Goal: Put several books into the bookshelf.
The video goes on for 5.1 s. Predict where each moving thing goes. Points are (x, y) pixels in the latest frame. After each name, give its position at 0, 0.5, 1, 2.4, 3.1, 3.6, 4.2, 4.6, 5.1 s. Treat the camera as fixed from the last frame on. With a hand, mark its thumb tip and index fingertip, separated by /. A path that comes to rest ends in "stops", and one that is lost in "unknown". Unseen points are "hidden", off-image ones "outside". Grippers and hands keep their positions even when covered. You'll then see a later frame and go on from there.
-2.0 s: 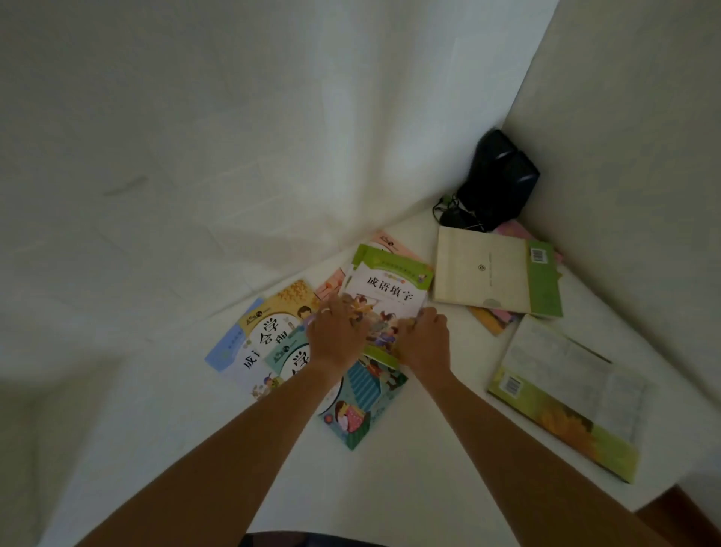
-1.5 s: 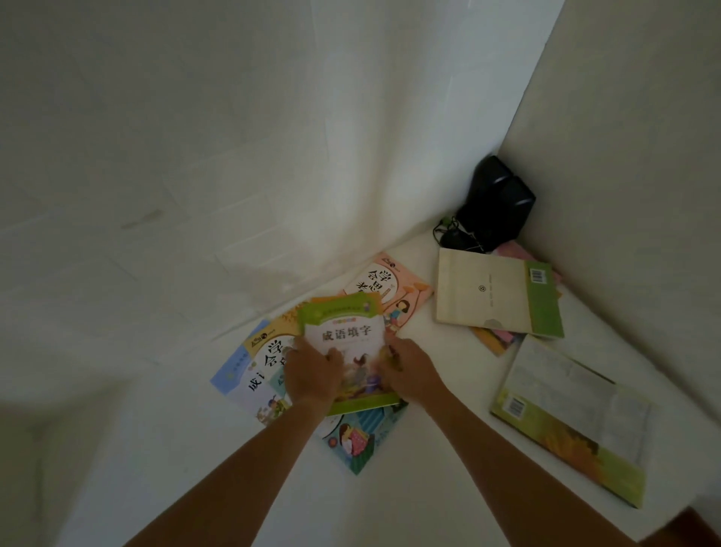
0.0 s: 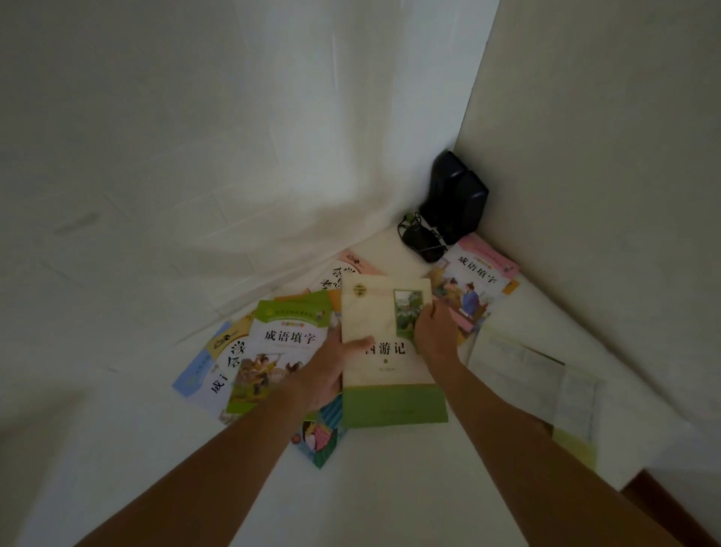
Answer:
cream and green Journey to the West book: (390, 350) (396, 368) (389, 371) (372, 338) (369, 310) (302, 251) (306, 269) (269, 274) outside
yellow sunflower history book: (536, 392) (528, 395) (504, 413) (398, 402) (388, 379) (318, 323) (306, 320) (269, 349) hidden
left hand: (376, 343)/(374, 327) (378, 359)/(372, 343) (367, 361)/(363, 351) (362, 397)/(368, 364) (369, 350)/(365, 324) (277, 319)/(274, 271) (281, 343)/(283, 308) (256, 363)/(246, 334) outside
right hand: (433, 304)/(426, 308) (497, 365)/(516, 336) (491, 367)/(511, 370) (404, 372)/(444, 341) (428, 330)/(423, 314) (344, 293)/(371, 262) (329, 312)/(363, 274) (315, 328)/(332, 290) outside

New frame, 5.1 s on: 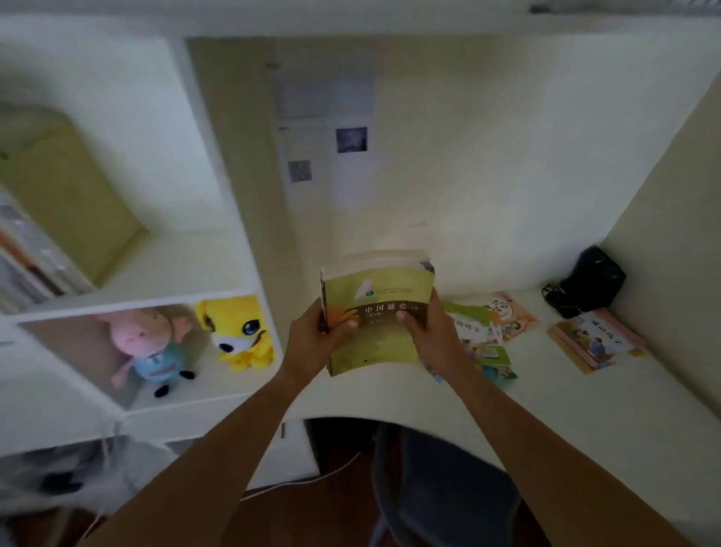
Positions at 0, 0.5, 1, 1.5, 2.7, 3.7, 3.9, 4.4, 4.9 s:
cream and green Journey to the West book: (375, 258) outside outside outside outside outside stops
yellow sunflower history book: (377, 316) outside outside (1, 183) outside outside outside outside outside
thin tan book: (70, 197) (70, 197) (70, 197) (70, 197) (27, 218) outside (16, 247) outside (29, 209)
left hand: (356, 323)/(347, 303) (83, 310)/(62, 301) (69, 219)/(26, 224) (80, 225)/(44, 232) outside outside outside outside outside
right hand: (399, 310)/(411, 284) (155, 292)/(169, 258) (129, 193)/(142, 168) (104, 285)/(122, 220) (13, 196)/outside (17, 185)/(23, 146) (42, 193)/(33, 157) outside (80, 221)/(107, 175)

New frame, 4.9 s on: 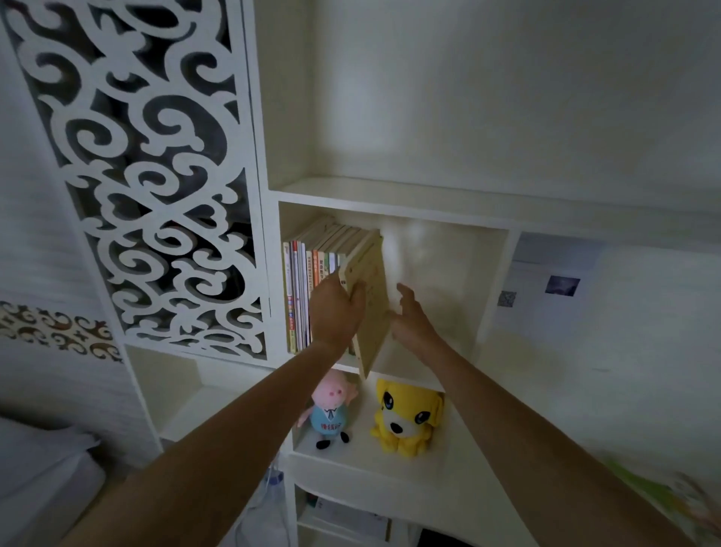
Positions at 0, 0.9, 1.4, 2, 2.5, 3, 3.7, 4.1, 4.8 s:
green idiom puzzle book stack: (648, 496) (648, 496) (648, 496) (648, 496) (648, 496) (648, 496) (648, 496) (648, 496) (668, 518)
thin tan book: (367, 300) (369, 287) (369, 287) (366, 289) (367, 287) (367, 283) hidden hidden hidden
left hand: (359, 279)/(353, 277) (360, 294)/(349, 277) (362, 295)/(353, 278) (363, 314)/(352, 283) (350, 319)/(352, 290) (383, 338)/(387, 327) (692, 525)/(698, 516) outside/(717, 533) (636, 507)/(601, 490)
right hand: (383, 312)/(399, 283) (354, 340)/(369, 294) (366, 279)/(376, 263) (354, 271)/(370, 239) (350, 313)/(368, 272) (423, 346)/(411, 340) outside outside (690, 532)/(697, 543)

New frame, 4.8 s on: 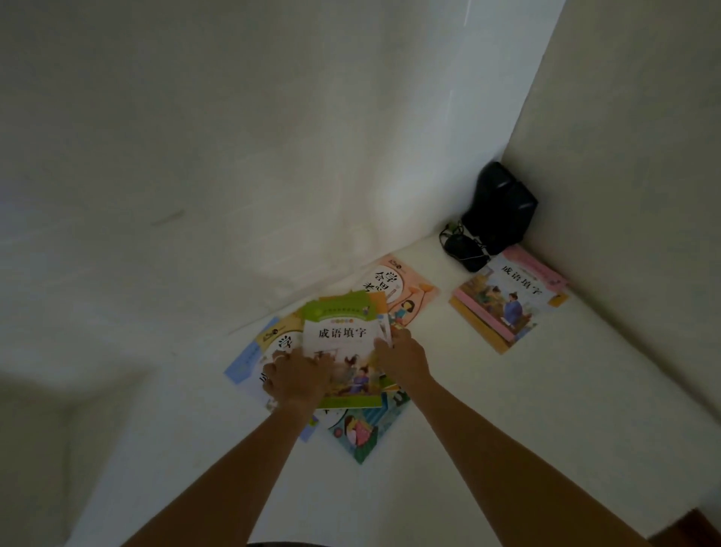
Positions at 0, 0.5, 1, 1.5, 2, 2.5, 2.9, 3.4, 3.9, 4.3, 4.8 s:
green idiom puzzle book stack: (346, 352) (349, 340) (346, 321) (332, 320) (353, 399) (334, 340) (309, 346) (301, 360) (288, 388) (297, 366) (292, 350)
teal illustrated children's book: (363, 423) (363, 423) (363, 423) (363, 423) (297, 380) (282, 330) hidden hidden hidden hidden hidden
light blue idiom book: (251, 368) (251, 368) (251, 368) (251, 368) (251, 368) (251, 368) (251, 368) (251, 368) (268, 328) (282, 293) hidden
left hand: (325, 351)/(297, 350) (323, 351)/(312, 334) (327, 336)/(317, 321) (320, 348)/(314, 353) (339, 403)/(317, 417) (314, 363)/(288, 359) (291, 366)/(278, 352) (283, 378)/(278, 386) (264, 365)/(252, 403) (286, 352)/(279, 341) (288, 369)/(262, 340)
right hand: (378, 339)/(392, 337) (372, 347)/(376, 322) (361, 327)/(376, 298) (362, 314)/(366, 303) (368, 387)/(382, 369) (350, 345)/(355, 302) (327, 354)/(337, 320) (324, 351)/(338, 340) (306, 378)/(311, 349) (319, 360)/(320, 325) (322, 367)/(309, 337)

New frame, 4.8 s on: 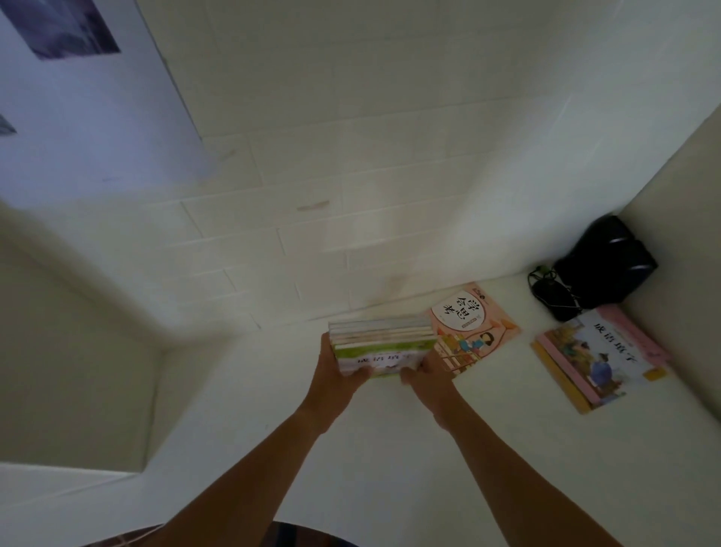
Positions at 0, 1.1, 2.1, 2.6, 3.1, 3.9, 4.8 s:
green idiom puzzle book stack: (383, 353) (472, 332) (455, 348) (453, 362) (454, 356) (609, 357) (599, 382)
peach illustrated children's book: (466, 327) (505, 356) (470, 301) (456, 319) (460, 305) hidden hidden
pink idiom puzzle book stack: (600, 356) (600, 356) (600, 356) (600, 356) (600, 356) hidden (576, 327)
left hand: (371, 370)/(350, 335) (468, 327)/(437, 314) (430, 361)/(424, 323) (423, 367)/(412, 336) (423, 365)/(416, 329) (582, 326)/(572, 342) (596, 379)/(571, 363)
right hand: (403, 376)/(396, 345) (480, 349)/(520, 342) (472, 364)/(492, 333) (473, 375)/(490, 347) (479, 362)/(496, 335) (644, 377)/(646, 376) (635, 392)/(633, 392)

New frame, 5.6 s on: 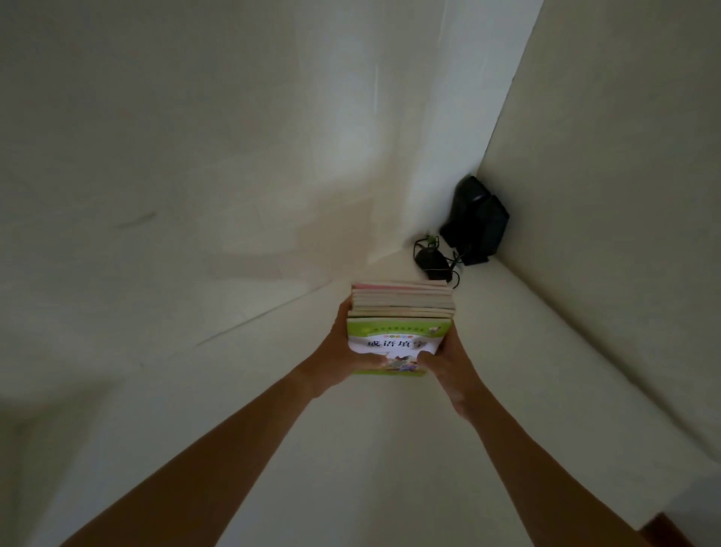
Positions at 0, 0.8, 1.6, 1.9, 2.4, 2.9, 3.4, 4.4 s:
green idiom puzzle book stack: (397, 339) (388, 343) outside hidden hidden hidden hidden hidden
left hand: (382, 368)/(364, 305) (363, 365)/(352, 324) unknown
right hand: (416, 363)/(421, 320) (411, 357)/(419, 317) outside unknown

